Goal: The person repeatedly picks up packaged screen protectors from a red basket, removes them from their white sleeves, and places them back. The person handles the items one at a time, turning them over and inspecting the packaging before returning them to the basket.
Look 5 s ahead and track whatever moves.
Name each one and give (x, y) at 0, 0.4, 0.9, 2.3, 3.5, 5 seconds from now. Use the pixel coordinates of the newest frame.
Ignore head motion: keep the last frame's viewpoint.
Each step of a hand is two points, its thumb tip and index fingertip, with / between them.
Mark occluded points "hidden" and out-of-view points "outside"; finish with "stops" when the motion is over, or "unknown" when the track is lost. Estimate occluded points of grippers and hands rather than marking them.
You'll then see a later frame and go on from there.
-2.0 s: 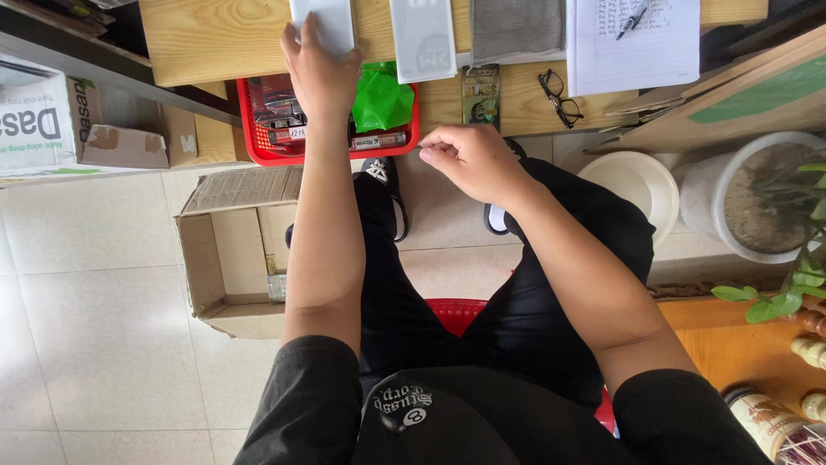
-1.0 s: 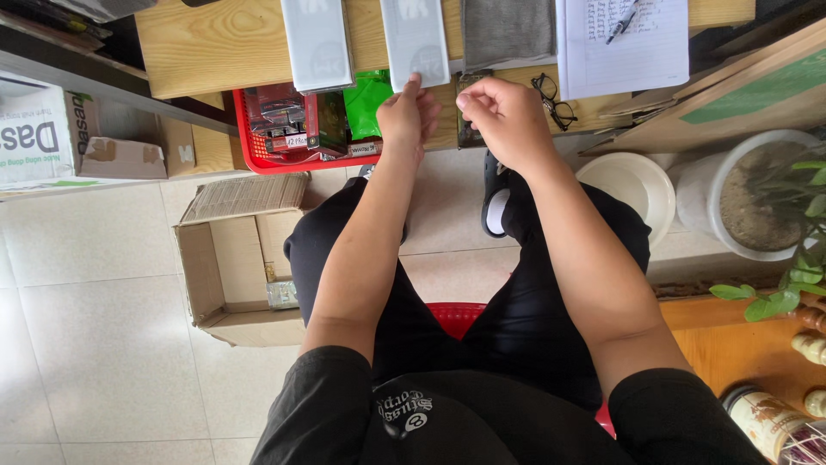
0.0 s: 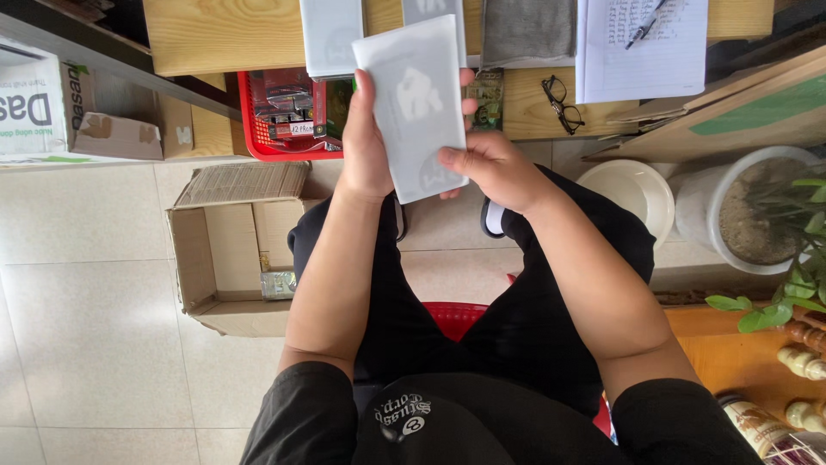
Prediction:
white translucent sleeve: (416, 110) (433, 116) (440, 115) (491, 203) (448, 160) (431, 159)
black glass screen protector with gorilla print: hidden hidden (441, 37) (530, 103) (452, 150) (453, 154)
left hand: (359, 78)/(472, 81) (380, 89)/(478, 87) (395, 72)/(496, 106) (468, 143)/(551, 163) (415, 106)/(486, 105) (424, 111)/(485, 119)
right hand: (442, 159)/(431, 174) (432, 173)/(419, 163) (436, 170)/(441, 160) (621, 36)/(557, 13) (493, 145)/(468, 78) (506, 138)/(489, 69)

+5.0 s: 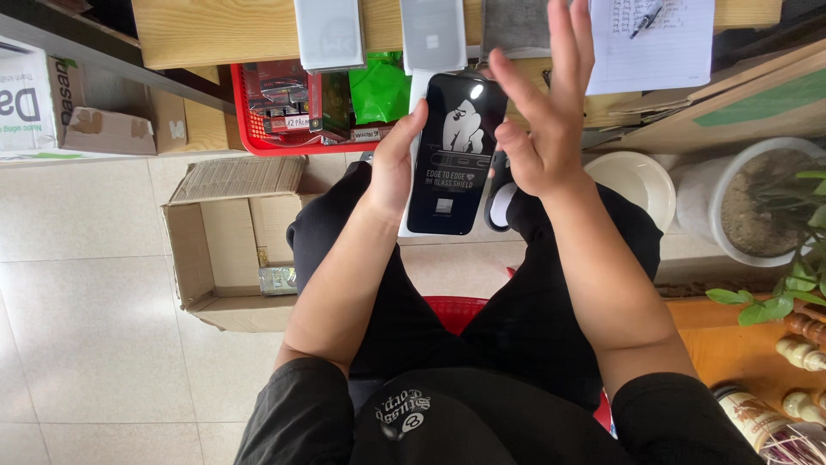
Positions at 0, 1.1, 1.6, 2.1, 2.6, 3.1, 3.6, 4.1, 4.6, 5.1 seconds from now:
white translucent sleeve: (432, 158) (430, 159) (387, 121) (422, 146) (445, 149) (429, 151) (427, 146) (412, 140) (387, 126) (401, 128)
black glass screen protector with gorilla print: (454, 152) (455, 154) (404, 113) (442, 138) (464, 164) (449, 148) (442, 135) (397, 109) (370, 97) (393, 98)
left hand: (425, 107)/(488, 116) (434, 107)/(480, 94) (353, 70)/(407, 31) (402, 89)/(471, 63) (450, 118)/(486, 101) (417, 112)/(473, 82) (399, 91)/(446, 55) (348, 73)/(418, 53) (317, 71)/(336, 24) (324, 73)/(347, 32)
right hand: (510, 137)/(493, 65) (496, 152)/(469, 84) (413, 264)/(373, 211) (445, 207)/(408, 149) (488, 166)/(466, 90) (500, 139)/(487, 64) (495, 145)/(485, 60) (462, 197)/(433, 119) (467, 234)/(428, 170) (447, 227)/(414, 161)

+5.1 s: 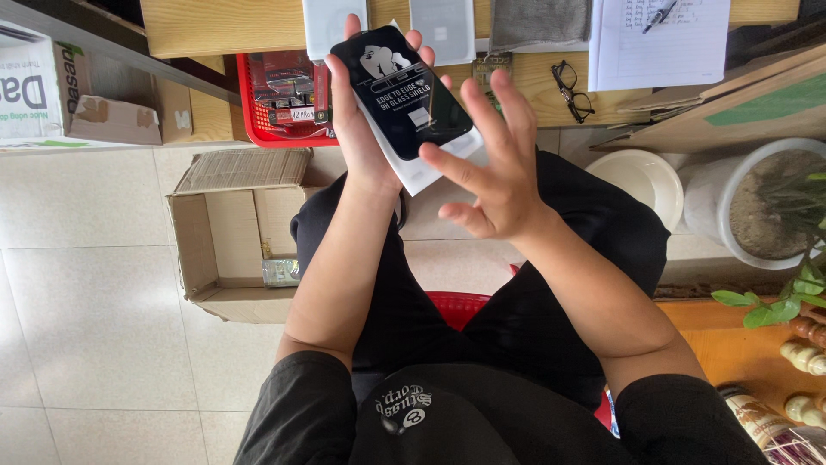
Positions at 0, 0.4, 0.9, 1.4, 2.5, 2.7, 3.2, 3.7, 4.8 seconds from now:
white translucent sleeve: (408, 123) (393, 122) (409, 123) (422, 134) (449, 125) (438, 121) stops
black glass screen protector with gorilla print: (400, 92) (382, 87) (399, 92) (441, 114) (509, 130) (534, 120) (537, 124) (524, 125) (521, 126)
left hand: (331, 65)/(355, 24) (310, 66)/(341, 24) (331, 66)/(349, 26) (425, 91)/(426, 25) (475, 123)/(453, 41) (457, 114)/(439, 36) (456, 118)/(442, 38) stops
right hand: (453, 224)/(421, 156) (473, 191)/(456, 118) (453, 231)/(421, 165) (466, 207)/(428, 154) (553, 84)/(519, 33) (596, 69)/(532, 20) (601, 83)/(535, 30) (578, 90)/(529, 36) (575, 80)/(524, 41)

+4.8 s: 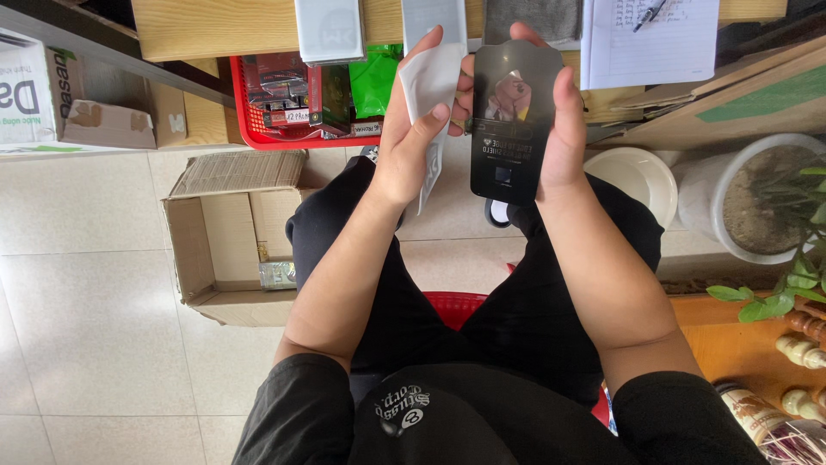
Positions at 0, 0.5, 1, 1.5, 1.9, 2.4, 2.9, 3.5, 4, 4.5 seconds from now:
white translucent sleeve: (431, 119) (408, 113) (420, 114) (428, 110) (469, 114) (435, 150) (433, 154) (433, 155) (433, 154) (428, 145)
black glass screen protector with gorilla print: (512, 123) (517, 123) (519, 123) (515, 114) (488, 114) (451, 105) (450, 115) (450, 119) (449, 117) (436, 96)
left hand: (445, 113)/(436, 39) (424, 92)/(396, 35) (443, 94)/(416, 39) (454, 101)/(427, 39) (505, 136)/(475, 57) (406, 102)/(459, 60) (403, 110)/(462, 78) (403, 113)/(481, 102) (402, 110)/(468, 86) (389, 79)/(468, 74)
right hand: (565, 76)/(514, 38) (575, 80)/(521, 40) (581, 77)/(522, 38) (576, 61)/(526, 27) (503, 90)/(512, 33) (540, 74)/(511, 44) (535, 78)/(507, 44) (525, 81)/(495, 51) (523, 80)/(494, 60) (503, 115)/(497, 62)

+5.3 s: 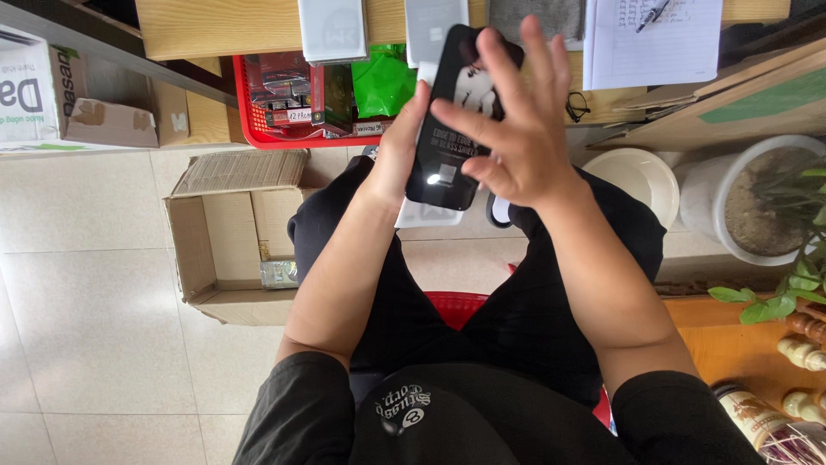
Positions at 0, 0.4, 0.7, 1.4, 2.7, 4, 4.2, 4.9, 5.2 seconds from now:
white translucent sleeve: (436, 152) (441, 159) (425, 142) (440, 158) (468, 98) (476, 113) (474, 122) (472, 120) (462, 118)
black glass screen protector with gorilla print: (462, 118) (465, 129) (438, 93) (469, 135) (587, 101) (547, 125) (535, 128) (540, 126) (602, 68)
left hand: (428, 87)/(485, 107) (438, 94)/(505, 102) (395, 69)/(471, 72) (442, 106)/(503, 130) (463, 108)/(461, 122) (468, 119)/(474, 105) (485, 124)/(488, 104) (483, 120)/(485, 110) (469, 118)/(477, 111)
right hand: (472, 181)/(437, 108) (516, 132)/(523, 38) (427, 235)/(387, 175) (514, 135)/(501, 51) (666, 58)/(632, 20) (591, 93)/(591, 6) (574, 94)/(576, 9) (590, 80)/(573, 11) (703, 39)/(660, 18)

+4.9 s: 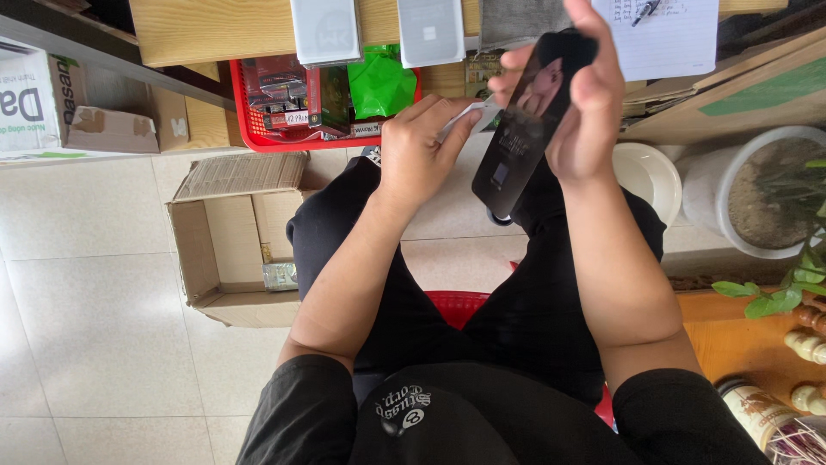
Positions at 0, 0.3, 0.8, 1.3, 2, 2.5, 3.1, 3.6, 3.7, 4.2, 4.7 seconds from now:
white translucent sleeve: (465, 119) (455, 117) (462, 118) (462, 131) (461, 146) (465, 145) (416, 120) (455, 104) (472, 114) (480, 129) (460, 114)
black glass screen protector with gorilla print: (533, 123) (594, 63) (567, 61) (492, 75) hidden hidden hidden hidden hidden hidden hidden
left hand: (475, 119)/(478, 109) (462, 117)/(470, 109) (463, 119)/(474, 107) (471, 113)/(463, 129) (460, 103)/(467, 105) (484, 126)/(482, 110) (364, 52)/(364, 102) (431, 83)/(426, 106) (451, 99)/(436, 122) (478, 117)/(450, 132) (442, 88)/(447, 96)
right hand: (580, 76)/(563, 6) (695, 32)/(652, 11) (643, 37)/(645, 8) (510, 83)/(523, 30) (477, 122)/(483, 84) (483, 114)/(488, 100) (424, 195)/(409, 184) (450, 143)/(435, 123) (468, 117)/(457, 103) (518, 65)/(514, 95) (526, 53)/(513, 71)

